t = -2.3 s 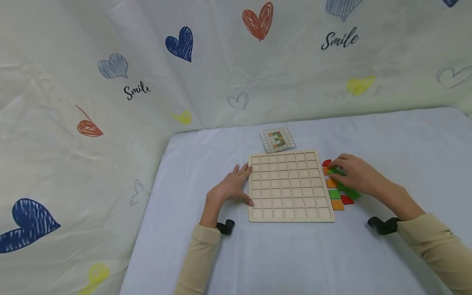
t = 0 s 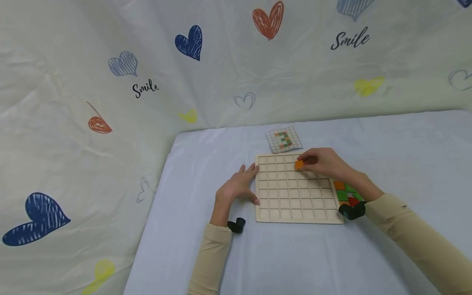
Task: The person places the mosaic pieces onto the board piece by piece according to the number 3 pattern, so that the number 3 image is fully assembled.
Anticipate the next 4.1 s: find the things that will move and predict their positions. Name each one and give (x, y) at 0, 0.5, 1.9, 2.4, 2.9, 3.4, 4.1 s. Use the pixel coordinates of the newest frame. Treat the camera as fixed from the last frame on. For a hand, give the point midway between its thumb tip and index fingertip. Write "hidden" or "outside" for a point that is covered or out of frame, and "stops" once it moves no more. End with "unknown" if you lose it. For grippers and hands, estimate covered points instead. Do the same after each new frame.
orange square tile: (299, 165) (284, 165) (281, 167) stops
right hand: (306, 166) (292, 166) (292, 165) (309, 165) (330, 168) (348, 174) (350, 180)

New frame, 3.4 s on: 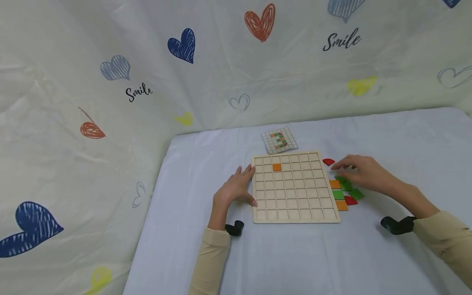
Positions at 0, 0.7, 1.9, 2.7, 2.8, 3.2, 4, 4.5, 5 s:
green square tile: hidden hidden (331, 167) (309, 165) (306, 164) (298, 165) (287, 166) stops
right hand: (342, 173) (345, 179) (337, 168) (317, 166) (315, 165) (306, 166) (295, 166) (294, 167) (298, 165)

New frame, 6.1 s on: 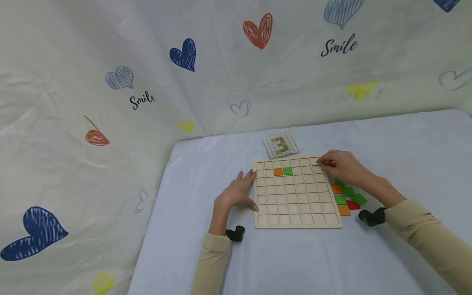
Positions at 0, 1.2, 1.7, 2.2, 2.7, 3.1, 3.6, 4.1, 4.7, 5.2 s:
red quarter-circle tile: hidden (332, 164) (329, 162) (318, 163) (307, 165) (298, 168) stops
right hand: (327, 166) (337, 166) (336, 164) (325, 163) (313, 165) (305, 167) (303, 169) (304, 170) (307, 169) (324, 172)

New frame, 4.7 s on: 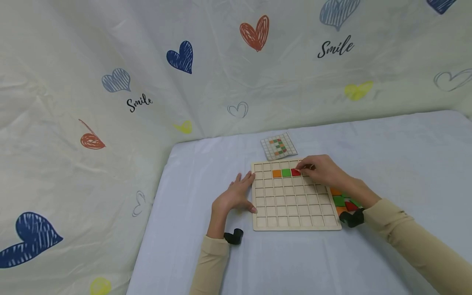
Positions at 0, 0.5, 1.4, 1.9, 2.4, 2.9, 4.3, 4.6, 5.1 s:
green square tile: hidden hidden (338, 181) (338, 181) (338, 177) (337, 175) (315, 177) (310, 177) (301, 179)
right hand: (306, 171) (323, 173) (344, 181) (345, 183) (344, 178) (344, 176) (321, 179) (316, 180) (307, 180)

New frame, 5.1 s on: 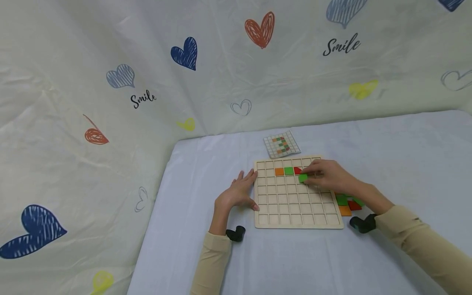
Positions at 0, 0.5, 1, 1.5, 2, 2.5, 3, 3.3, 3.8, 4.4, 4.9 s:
green square tile: (349, 192) (349, 192) (349, 192) (349, 192) (349, 192) (349, 192) (349, 192) (348, 191) (350, 187) (348, 184) (338, 180)
right hand: (310, 179) (307, 180) (310, 180) (316, 180) (330, 180) (344, 185) (351, 191) (353, 195) (354, 189) (354, 185) (348, 182)

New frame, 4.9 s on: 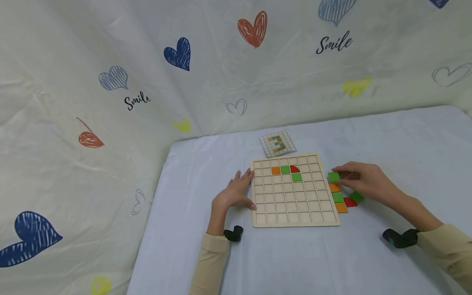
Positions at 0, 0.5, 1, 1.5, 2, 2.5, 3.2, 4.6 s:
green square tile: (333, 177) (320, 179) (306, 180) (294, 185) (290, 186) stops
right hand: (343, 179) (328, 180) (313, 183) (302, 187) (297, 188) (298, 187) (317, 186) (340, 186)

